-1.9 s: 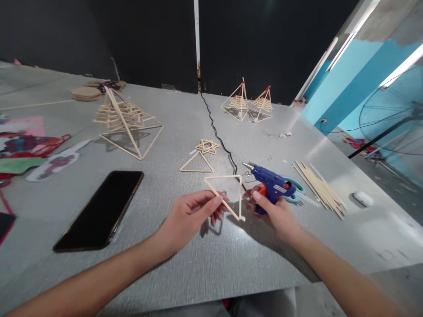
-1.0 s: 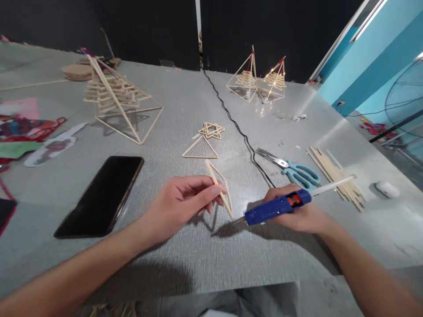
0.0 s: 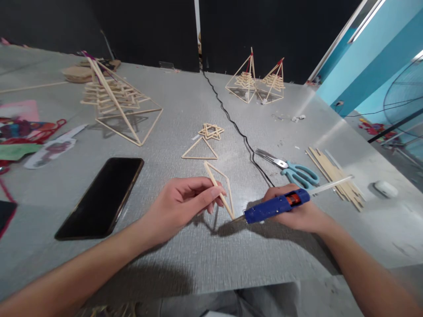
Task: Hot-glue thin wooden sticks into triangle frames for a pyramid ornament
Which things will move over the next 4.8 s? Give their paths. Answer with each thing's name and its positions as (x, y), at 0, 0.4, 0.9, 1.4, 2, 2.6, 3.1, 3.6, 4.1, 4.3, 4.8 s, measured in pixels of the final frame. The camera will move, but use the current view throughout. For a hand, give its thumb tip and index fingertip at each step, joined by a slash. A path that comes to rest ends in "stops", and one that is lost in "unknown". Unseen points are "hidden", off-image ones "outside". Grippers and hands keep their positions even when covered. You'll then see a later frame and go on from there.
wooden stick triangle frame: (221, 187) (221, 187) (221, 186) (221, 186) (224, 188) (223, 187) (226, 187) (231, 188) (204, 162) (205, 164) (200, 172)
blue hot glue gun: (276, 207) (277, 206) (278, 205) (278, 205) (282, 210) (277, 207) (278, 206) (284, 203) (302, 209) (301, 218) (299, 219)
left hand: (225, 190)/(223, 204) (225, 190)/(223, 205) (224, 188)/(221, 204) (224, 190)/(222, 206) (223, 191)/(223, 206) (224, 190)/(223, 206) (223, 192)/(223, 209) (226, 194)/(225, 206) (201, 175)/(208, 179) (202, 178)/(208, 182) (206, 198)/(215, 200)
right hand: (261, 215)/(267, 217) (260, 216)/(268, 217) (262, 216)/(270, 218) (261, 215)/(271, 218) (263, 218)/(269, 218) (262, 216)/(268, 218) (263, 215)/(270, 218) (266, 209)/(279, 213) (275, 198)/(278, 193) (285, 199)/(282, 198) (285, 198)/(283, 199)

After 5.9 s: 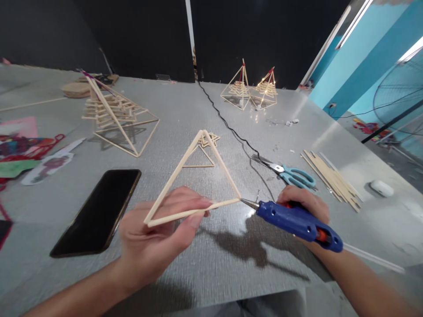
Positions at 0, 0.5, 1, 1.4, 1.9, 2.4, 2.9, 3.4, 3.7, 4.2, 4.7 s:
wooden stick triangle frame: (196, 185) (208, 200) (206, 204) (214, 182) (222, 212) (242, 256) (241, 255) (238, 252) (219, 252) (208, 256) (213, 257)
blue hot glue gun: (295, 223) (294, 224) (294, 224) (300, 217) (281, 216) (275, 231) (277, 232) (277, 231) (282, 228) (282, 237) (276, 240)
left hand: (205, 210)/(215, 211) (205, 217)/(228, 223) (200, 221)/(222, 225) (201, 202)/(210, 209) (215, 202)/(217, 218) (217, 229)/(220, 246) (217, 230)/(219, 253) (216, 227)/(217, 248) (214, 223)/(215, 243) (210, 236)/(220, 254) (216, 233)/(221, 251)
right hand: (284, 208)/(278, 207) (281, 206)/(277, 208) (282, 205)/(277, 208) (277, 205)/(278, 204) (261, 221)/(268, 219) (260, 234)/(264, 231) (261, 236)/(264, 233) (261, 236)/(265, 231) (264, 232)/(269, 227) (263, 235)/(271, 233) (265, 243)/(266, 233)

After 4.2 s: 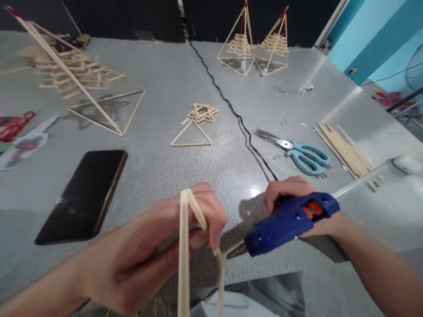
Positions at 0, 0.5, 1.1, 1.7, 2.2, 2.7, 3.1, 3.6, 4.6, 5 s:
wooden stick triangle frame: (197, 255) (203, 258) (210, 266) (215, 166) (210, 167) (214, 170) (217, 171) (215, 168) (236, 249) (240, 251)
blue hot glue gun: (291, 223) (284, 226) (280, 223) (293, 208) (287, 209) (286, 209) (281, 213) (281, 216) (292, 207) (294, 208)
left hand: (201, 229)/(212, 252) (207, 227)/(215, 247) (206, 232)/(212, 245) (197, 188)/(208, 194) (199, 189)/(208, 198) (199, 192)/(211, 200) (202, 192)/(212, 200) (194, 187)/(206, 195) (205, 219)/(217, 232) (204, 217)/(216, 234)
right hand: (268, 220)/(278, 218) (270, 229)/(271, 218) (267, 223)/(270, 215) (276, 189)/(280, 192) (274, 189)/(274, 192) (275, 187)/(274, 192) (275, 192)/(272, 195) (277, 190)/(271, 195) (273, 203)/(277, 202) (266, 209)/(276, 203)

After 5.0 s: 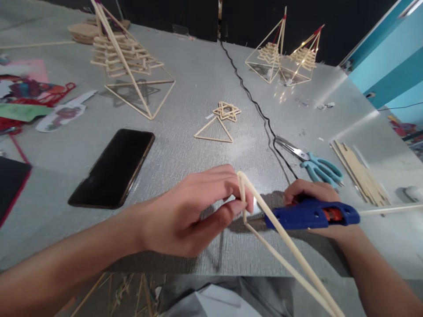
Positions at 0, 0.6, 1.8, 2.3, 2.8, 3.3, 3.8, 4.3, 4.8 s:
wooden stick triangle frame: (274, 240) (279, 232) (260, 174) (253, 173) (255, 179) (252, 174) (253, 174) (247, 165) (241, 154)
blue hot glue gun: (311, 215) (314, 216) (312, 189) (294, 211) (283, 214) (285, 213) (296, 214) (288, 216) (291, 222)
left hand: (237, 205)/(251, 222) (237, 209)/(249, 224) (236, 185)/(235, 202) (238, 186)/(236, 202) (241, 192)/(239, 206) (238, 184)/(235, 199) (236, 182)/(236, 194) (234, 176)/(233, 189) (235, 163)/(232, 170)
right hand: (283, 212)/(292, 208) (283, 215)/(290, 207) (286, 192)/(289, 189) (286, 198)/(285, 196) (274, 209)/(276, 199) (279, 204)/(280, 198) (288, 201)/(287, 196) (279, 202)/(286, 197) (286, 194)/(286, 199)

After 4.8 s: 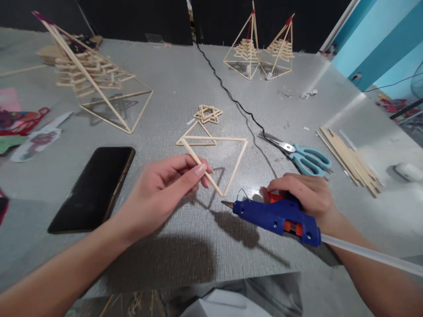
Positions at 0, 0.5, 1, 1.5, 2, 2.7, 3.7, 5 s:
wooden stick triangle frame: (217, 158) (221, 163) (213, 164) (207, 169) (205, 170) (204, 169) (217, 163) (220, 164)
blue hot glue gun: (276, 218) (292, 221) (289, 224) (297, 218) (298, 217) (298, 217) (298, 221) (296, 225)
left hand: (210, 168)/(211, 175) (219, 169)/(213, 178) (218, 166)/(213, 177) (215, 163)/(214, 176) (216, 164)/(215, 176) (214, 162)/(214, 176) (215, 166)/(215, 177) (217, 169)/(215, 179)
right hand: (270, 191)/(269, 196) (278, 191)/(273, 197) (277, 192)/(272, 195) (286, 190)/(275, 193) (285, 190)/(277, 194) (284, 188)/(278, 195) (283, 191)/(277, 195) (282, 194)/(276, 197)

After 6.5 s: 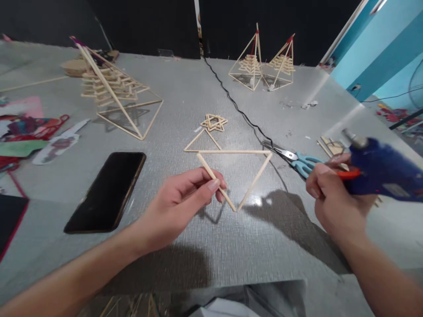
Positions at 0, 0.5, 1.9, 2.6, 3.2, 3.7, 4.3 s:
wooden stick triangle frame: (235, 172) (244, 186) (221, 181) stops
blue hot glue gun: (385, 170) (346, 147) (317, 205) (312, 211) stops
left hand: (224, 183)/(225, 192) (228, 196)/(230, 205) (224, 198)/(227, 204) stops
right hand: (315, 165)/(333, 167) (304, 153)/(316, 172) (283, 192)/(287, 190) (282, 205)/(285, 197) (284, 205)/(287, 200) (286, 203)/(288, 201) (290, 201)/(289, 201)

